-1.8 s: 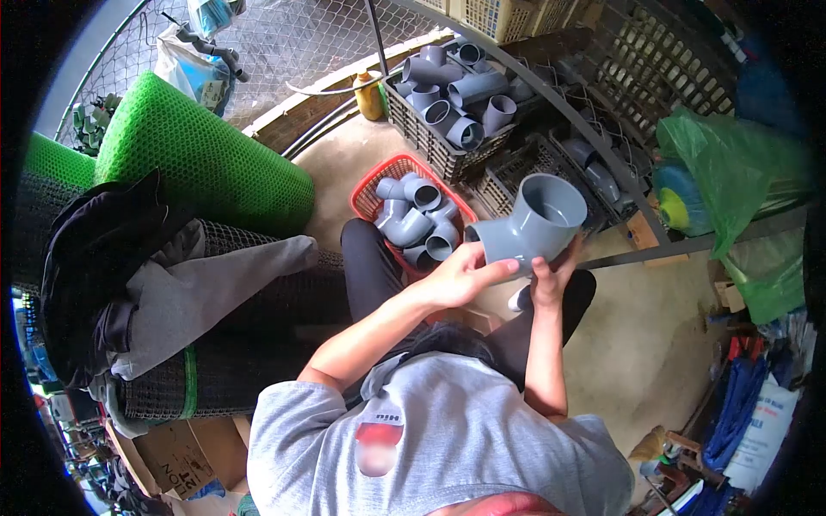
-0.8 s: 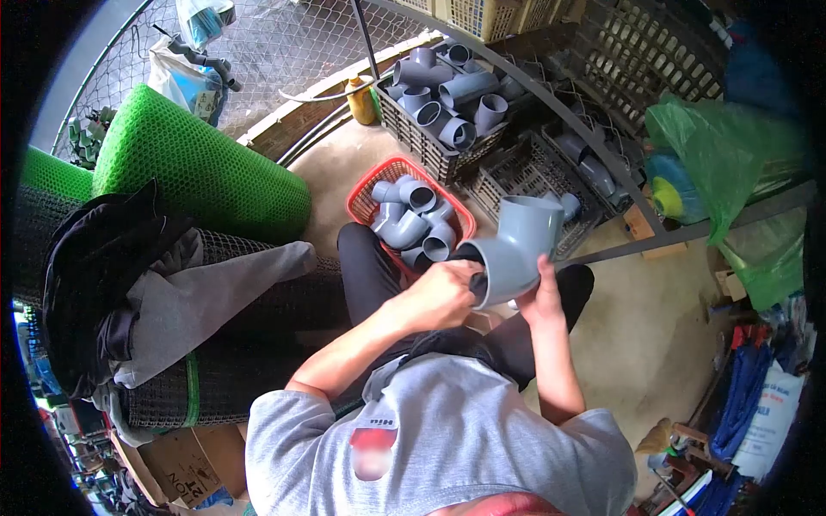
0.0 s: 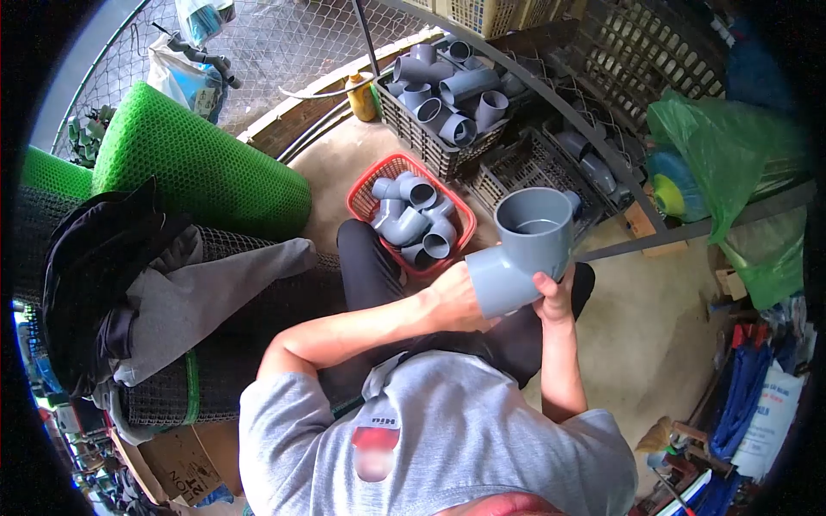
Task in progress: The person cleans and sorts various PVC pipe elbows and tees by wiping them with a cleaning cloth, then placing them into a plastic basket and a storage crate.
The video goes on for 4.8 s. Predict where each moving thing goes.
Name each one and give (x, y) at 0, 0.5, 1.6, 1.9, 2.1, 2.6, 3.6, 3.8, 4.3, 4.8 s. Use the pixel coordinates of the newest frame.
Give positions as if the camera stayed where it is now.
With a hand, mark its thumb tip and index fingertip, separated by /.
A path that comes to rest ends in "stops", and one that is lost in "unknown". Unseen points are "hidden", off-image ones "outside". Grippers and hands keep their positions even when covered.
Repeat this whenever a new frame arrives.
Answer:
large gray PVC elbow: (524, 255) (542, 249) (534, 246) (529, 249) (529, 249) (517, 237) (516, 238) (537, 221) (513, 236) (517, 222)
black cleaning cloth: (478, 259) (484, 257) (481, 270) hidden hidden hidden (464, 283) (420, 243) (468, 239) (479, 233)
left hand: (501, 315)/(518, 291) (516, 337)/(535, 284) (478, 277)/(502, 266) (492, 304)/(520, 288) (495, 291)/(514, 260) (473, 291)/(502, 277) (471, 264)/(482, 238) (436, 258)/(422, 228) (480, 276)/(478, 214) (488, 258)/(483, 196)
right hand: (541, 271)/(537, 229) (563, 261)/(543, 226) (564, 258)/(537, 224) (547, 263)/(535, 224) (546, 264)/(538, 226) (532, 248)/(535, 216) (489, 265)/(514, 224) (528, 239)/(535, 210) (508, 263)/(486, 222) (497, 249)/(486, 226)

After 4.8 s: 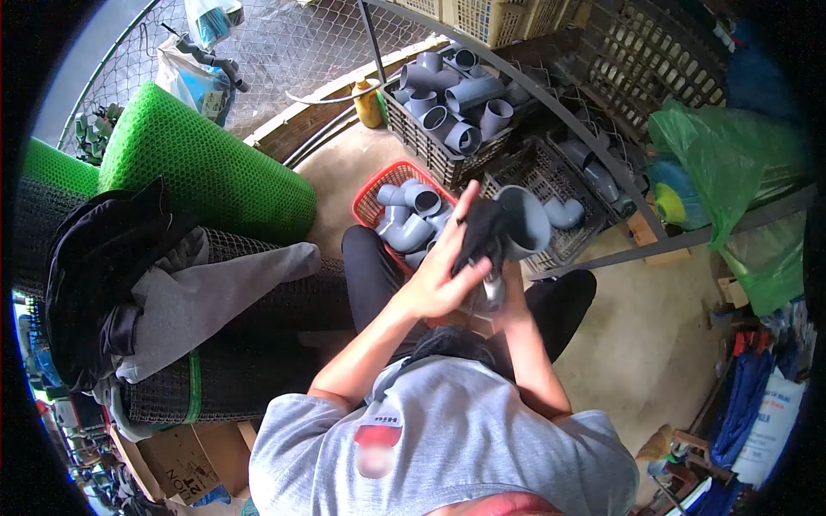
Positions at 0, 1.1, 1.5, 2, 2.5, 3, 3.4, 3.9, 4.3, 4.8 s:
large gray PVC elbow: (520, 230) (479, 209) (469, 282) (472, 297) (485, 280) (506, 227) (504, 228) (525, 222) (500, 250) (488, 233)
black cleaning cloth: (483, 240) (510, 249) (486, 222) (512, 252) (491, 237) (508, 265) (508, 267) (490, 256) (469, 225) (434, 255)
left hand: (491, 265)/(487, 204) (517, 288)/(517, 246) (495, 233)/(492, 211) (510, 277)/(519, 250) (499, 259)/(496, 223) (501, 290)/(511, 252) (500, 292)/(505, 257) (502, 277)/(490, 236) (473, 226)/(476, 218) (457, 280)/(440, 242)
right hand: (500, 256)/(489, 234) (520, 257)/(499, 229) (517, 248)/(484, 232) (524, 243)/(492, 231) (533, 237)/(498, 228) (531, 246)/(500, 233) (532, 248)/(504, 242) (540, 238)/(544, 224) (505, 264)/(538, 223) (494, 236)/(517, 230)

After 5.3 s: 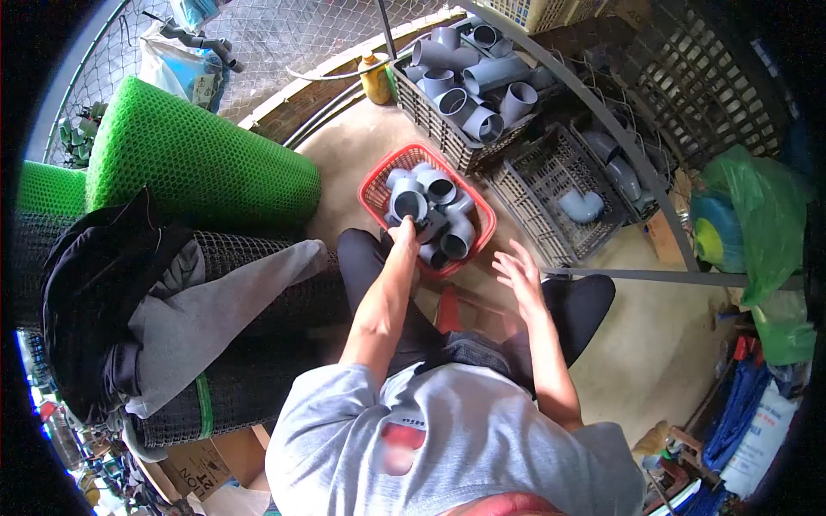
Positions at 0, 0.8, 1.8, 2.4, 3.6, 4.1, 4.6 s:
large gray PVC elbow: (407, 201) (386, 193) stops
large gray PVC elbow: (581, 208) (577, 202) (521, 197) (527, 265) (507, 298) (508, 297) (500, 286)
black cleaning cloth: (423, 227) (462, 224) (474, 215) (487, 261) (528, 248) (518, 232) (511, 232)
left hand: (412, 216)/(409, 217) (466, 235)/(458, 226) (470, 207)/(477, 205) (500, 276)/(501, 266) (529, 258)/(535, 238) (531, 253)/(532, 229) (514, 255)/(519, 233)
right hand: (503, 259)/(511, 242) (564, 220)/(569, 210) (529, 243)/(533, 235) (557, 256)/(522, 250) (564, 274)/(539, 244) (556, 276)/(519, 252) (543, 270)/(511, 248)

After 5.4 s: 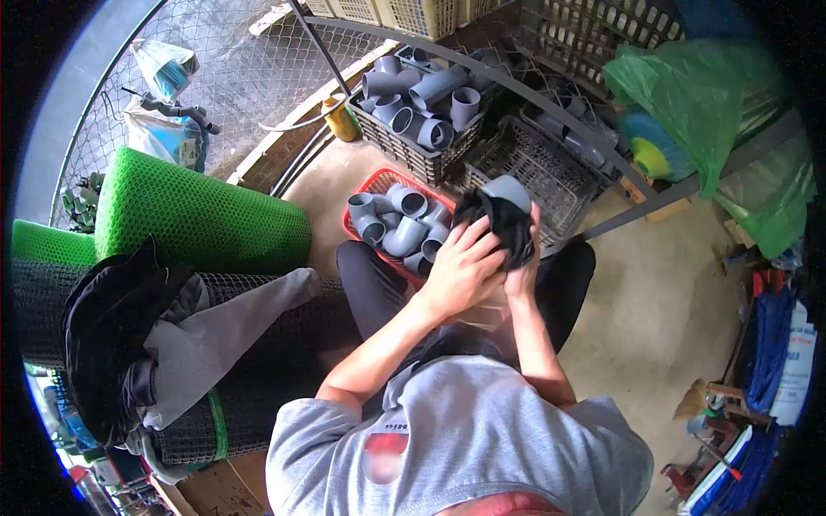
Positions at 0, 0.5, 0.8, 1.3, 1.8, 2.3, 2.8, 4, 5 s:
large gray PVC elbow: (506, 206) (476, 207) (466, 224) (488, 227) (492, 260) (504, 254) (506, 226) (426, 254) (420, 217)
black cleaning cloth: (497, 226) (429, 214) (429, 225) (459, 237) (463, 258) (462, 243) (492, 255) (471, 236) (441, 226)
left hand: (497, 275)/(492, 261) (442, 221)/(443, 217) (472, 258)/(462, 208) (486, 254)/(458, 257) (491, 269)/(467, 272) (490, 261)/(478, 252) (487, 279)/(494, 248) (383, 262)/(414, 224) (401, 232)/(402, 200)
right hand: (531, 233)/(524, 205) (488, 223)/(512, 179) (479, 246)/(514, 186) (485, 222)/(503, 201) (511, 233)/(509, 227) (538, 237)/(500, 233) (538, 236)/(497, 226) (485, 237)/(477, 223) (433, 289)/(414, 254)

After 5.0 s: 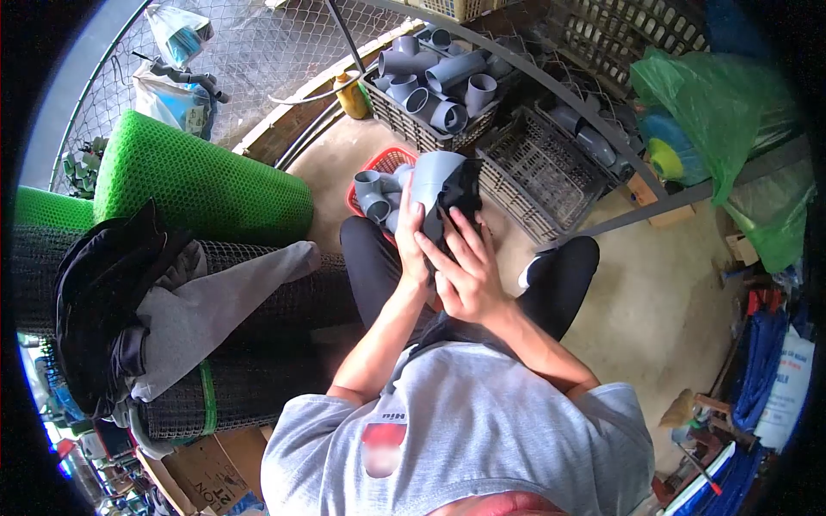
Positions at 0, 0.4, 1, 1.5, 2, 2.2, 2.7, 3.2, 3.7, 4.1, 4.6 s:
large gray PVC elbow: (435, 193) (434, 197) (448, 188) (462, 201) (466, 267) (442, 214) (410, 201) (390, 180) stops
black cleaning cloth: (458, 203) (470, 227) (476, 215) (489, 217) (458, 201) (446, 207) (497, 241) (481, 242) (434, 241) (468, 236) (463, 252)
left hand: (415, 207)/(417, 175) (409, 211)/(404, 169) (439, 209)/(394, 163) (457, 222)/(431, 170) (453, 227)/(447, 200) (412, 213)/(438, 204) (390, 177)/(407, 182) (426, 210)/(416, 199) (430, 240)/(435, 235) (449, 244)/(449, 229) (455, 262)/(454, 249)
right hand: (445, 266)/(429, 229) (471, 257)/(476, 208) (477, 236)/(490, 180) (485, 249)/(494, 203) (461, 223)/(455, 206) (447, 256)/(438, 231) (519, 233)/(499, 225) (503, 234)/(483, 234) (459, 252)/(468, 239) (482, 239)/(483, 238) (471, 259)/(475, 255)

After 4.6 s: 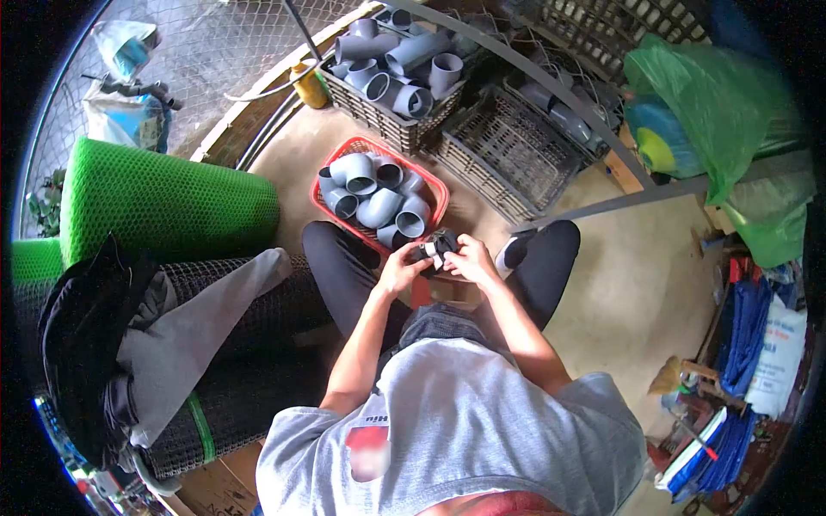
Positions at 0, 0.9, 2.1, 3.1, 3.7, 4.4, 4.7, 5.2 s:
black cleaning cloth: (438, 249) (455, 214) (445, 196) (459, 224) (452, 213) (418, 229) (435, 236) (443, 146)
short gray PVC elbow: hidden hidden (542, 158) (521, 166) stops
left hand: (429, 259)/(427, 244) (420, 253)/(421, 248) (418, 246)/(420, 238) (411, 245)/(412, 241) (415, 239)/(415, 233) (407, 227)/(408, 220) (414, 237)/(426, 221) (415, 220)/(414, 196)
right hand: (446, 253)/(450, 249) (436, 229)/(444, 224) (550, 171)/(551, 167) (449, 222)/(450, 222) (456, 211)/(458, 209) (471, 201)/(477, 183) (431, 240)/(434, 214) (449, 140)/(449, 122)

